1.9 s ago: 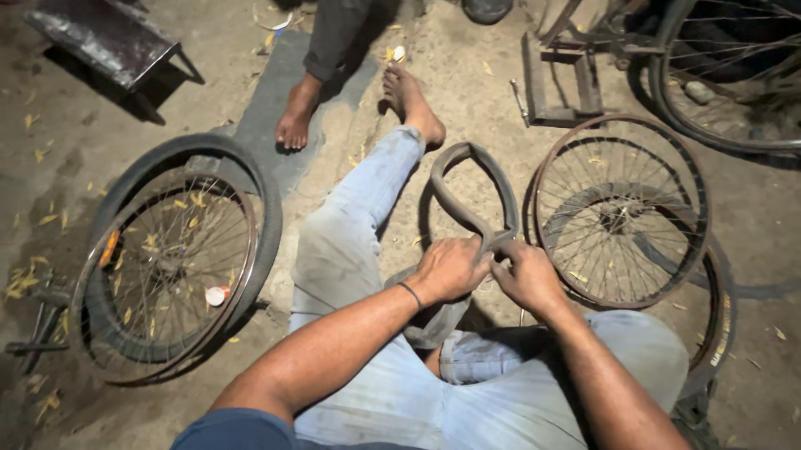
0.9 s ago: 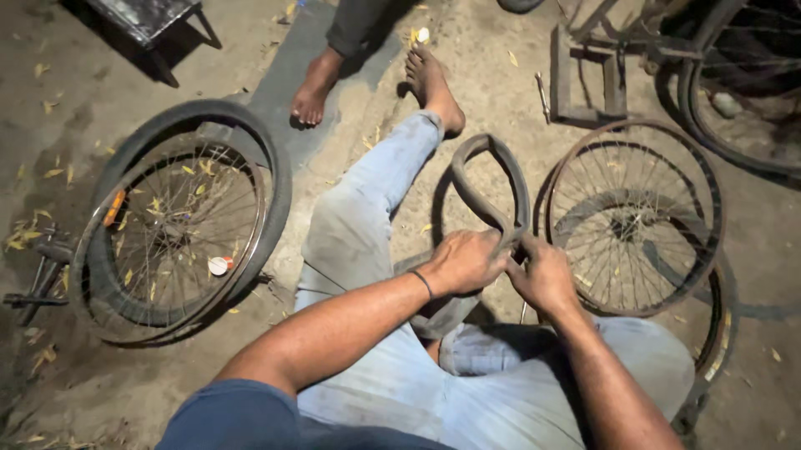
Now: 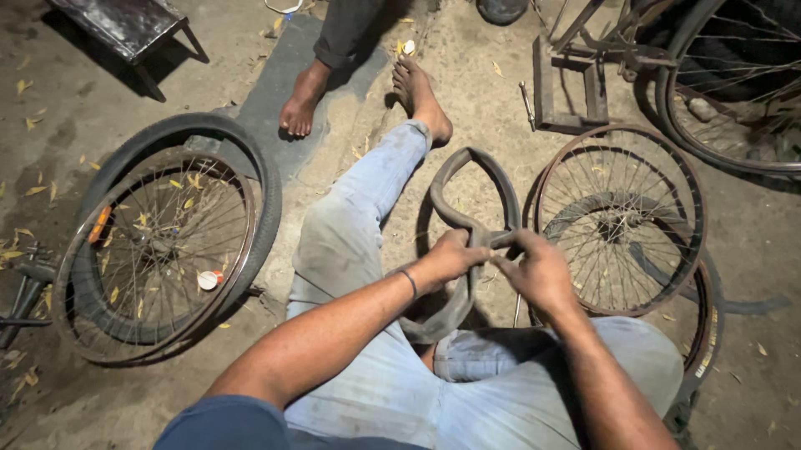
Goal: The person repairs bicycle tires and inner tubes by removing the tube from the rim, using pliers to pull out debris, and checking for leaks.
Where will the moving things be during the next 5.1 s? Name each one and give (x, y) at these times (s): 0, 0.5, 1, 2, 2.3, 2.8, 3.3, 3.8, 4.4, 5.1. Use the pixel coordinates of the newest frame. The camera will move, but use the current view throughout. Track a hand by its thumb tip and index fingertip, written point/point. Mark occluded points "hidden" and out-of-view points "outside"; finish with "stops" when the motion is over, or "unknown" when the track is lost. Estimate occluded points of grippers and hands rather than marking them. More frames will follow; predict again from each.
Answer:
grey bicycle inner tube: (477, 235) (454, 219) (436, 214) (452, 188) (440, 188) (443, 184) (448, 193) (445, 187) (446, 190) (441, 185)
yellow-handled pliers: hidden (534, 287) (485, 247) (481, 250) (468, 241) (482, 245) (471, 249) (480, 246) (475, 248) (491, 241)
left hand: (489, 249)/(484, 252) (465, 226)/(464, 228) (447, 188)/(456, 179) (463, 202)/(453, 207) (461, 197)/(450, 205) (457, 194)/(458, 201) (458, 213)/(444, 216) (460, 197)/(461, 202) (459, 204)/(439, 210) (456, 195)/(449, 203)
right hand: (498, 259)/(507, 242) (527, 279)/(531, 260) (478, 277)/(483, 281) (510, 272)/(481, 270) (465, 284)/(478, 254) (513, 270)/(473, 269) (478, 290)/(488, 265) (514, 270)/(473, 266) (480, 284)/(478, 272) (484, 281)/(468, 272)

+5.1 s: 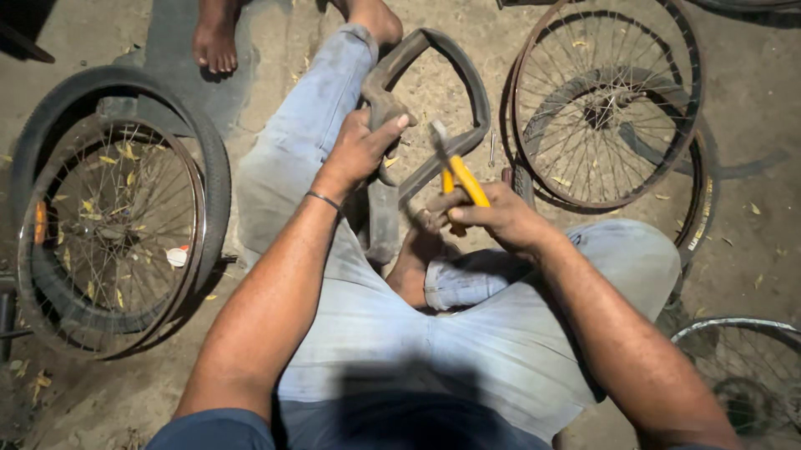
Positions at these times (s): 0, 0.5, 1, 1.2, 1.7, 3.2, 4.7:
yellow-handled pliers: (454, 170) (440, 184) (441, 183) (426, 175) (437, 189) (445, 193) (428, 175)
left hand: (405, 122)/(401, 131) (412, 133)/(412, 136) (411, 133)/(408, 132) (403, 124)/(392, 134) (414, 134)/(413, 138) (417, 137)/(427, 129) (405, 126)/(394, 140)
right hand: (452, 218)/(435, 209) (454, 220)/(432, 222) (450, 224)/(426, 220) (436, 213)/(444, 194) (457, 222)/(427, 215) (481, 208)/(440, 220) (442, 226)/(448, 198)

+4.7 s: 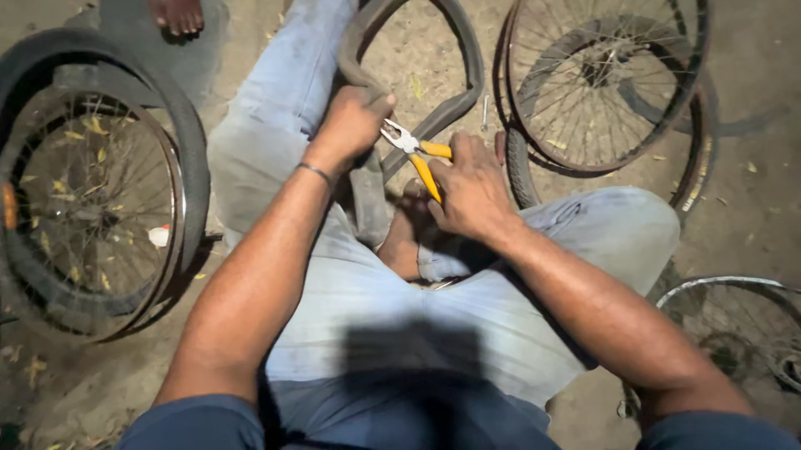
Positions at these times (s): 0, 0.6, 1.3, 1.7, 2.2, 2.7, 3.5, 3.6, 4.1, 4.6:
grey bicycle inner tube: (373, 91) (387, 99) (378, 93) (388, 97) (385, 95) (386, 92) (377, 105) (379, 106) (383, 93) (375, 100)
yellow-handled pliers: (419, 155) (433, 174) (427, 170) (437, 174) (431, 166) (436, 166) (421, 167) (423, 167) (429, 168) (420, 164)
left hand: (394, 102)/(382, 117) (407, 112)/(403, 114) (394, 107)/(390, 114) (405, 113)/(409, 106) (401, 110)/(397, 111) (404, 111)/(412, 102) (401, 118)/(386, 124) (400, 113)/(377, 118) (403, 107)/(409, 100) (397, 112)/(382, 123)
right hand: (434, 209)/(440, 179) (460, 200)/(428, 191) (445, 211)/(424, 198) (467, 190)/(434, 197) (441, 212)/(428, 196) (472, 182)/(433, 196) (435, 214)/(437, 188) (436, 214)/(430, 177) (453, 190)/(419, 194) (432, 211)/(434, 179)

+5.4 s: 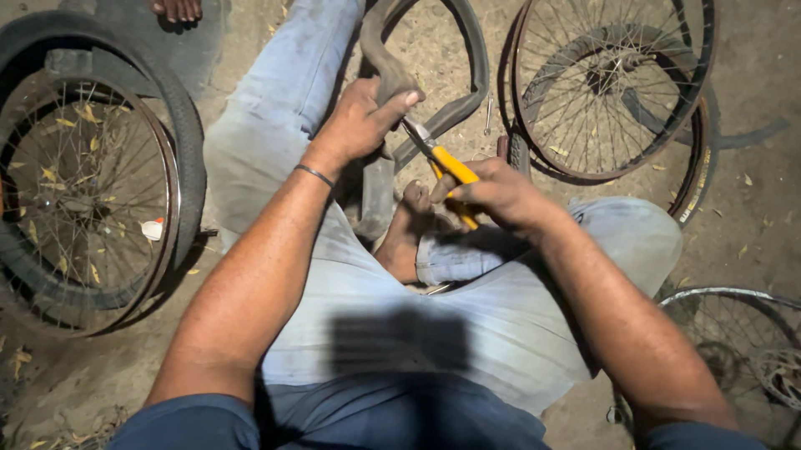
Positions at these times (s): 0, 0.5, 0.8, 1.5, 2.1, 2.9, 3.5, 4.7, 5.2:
grey bicycle inner tube: (394, 84) (388, 72) (390, 80) (385, 84) (389, 89) (384, 80) (390, 80) (408, 69) (398, 78)
yellow-handled pliers: (441, 160) (441, 155) (437, 161) (436, 159) (430, 161) (436, 155) (439, 161) (457, 153) (459, 157)
left hand: (409, 103)/(404, 101) (406, 87)/(402, 90) (410, 96)/(407, 88) (402, 100)/(394, 104) (402, 104)/(384, 108) (402, 96)/(404, 88) (406, 104)/(402, 95) (429, 93)/(422, 89) (423, 109)/(430, 89)
right hand: (448, 197)/(428, 203) (455, 198)/(435, 183) (469, 178)/(435, 186) (447, 199)/(431, 186) (440, 202)/(444, 170) (470, 173)/(434, 172) (457, 193)/(439, 192) (487, 170)/(454, 167) (500, 172)/(457, 175)

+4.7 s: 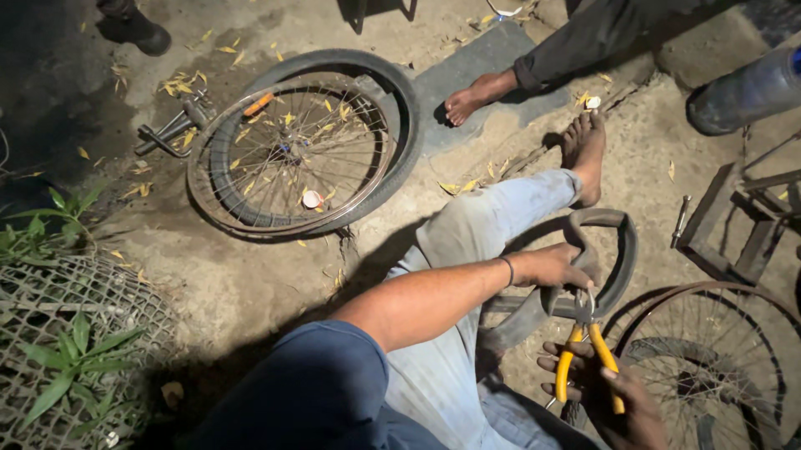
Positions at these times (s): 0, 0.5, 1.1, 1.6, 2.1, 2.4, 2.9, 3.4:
left hand: (587, 285)/(579, 278) (588, 292)/(597, 285) (587, 297)/(595, 288) (595, 288)/(582, 287) (575, 285)/(564, 281) (592, 287)/(580, 285) stops
right hand: (605, 368)/(570, 344) (621, 378)/(575, 352) (623, 382)/(578, 358) (589, 376)/(569, 362) (562, 368)/(564, 336) (597, 374)/(563, 343) (615, 377)/(569, 347) (621, 383)/(571, 347)

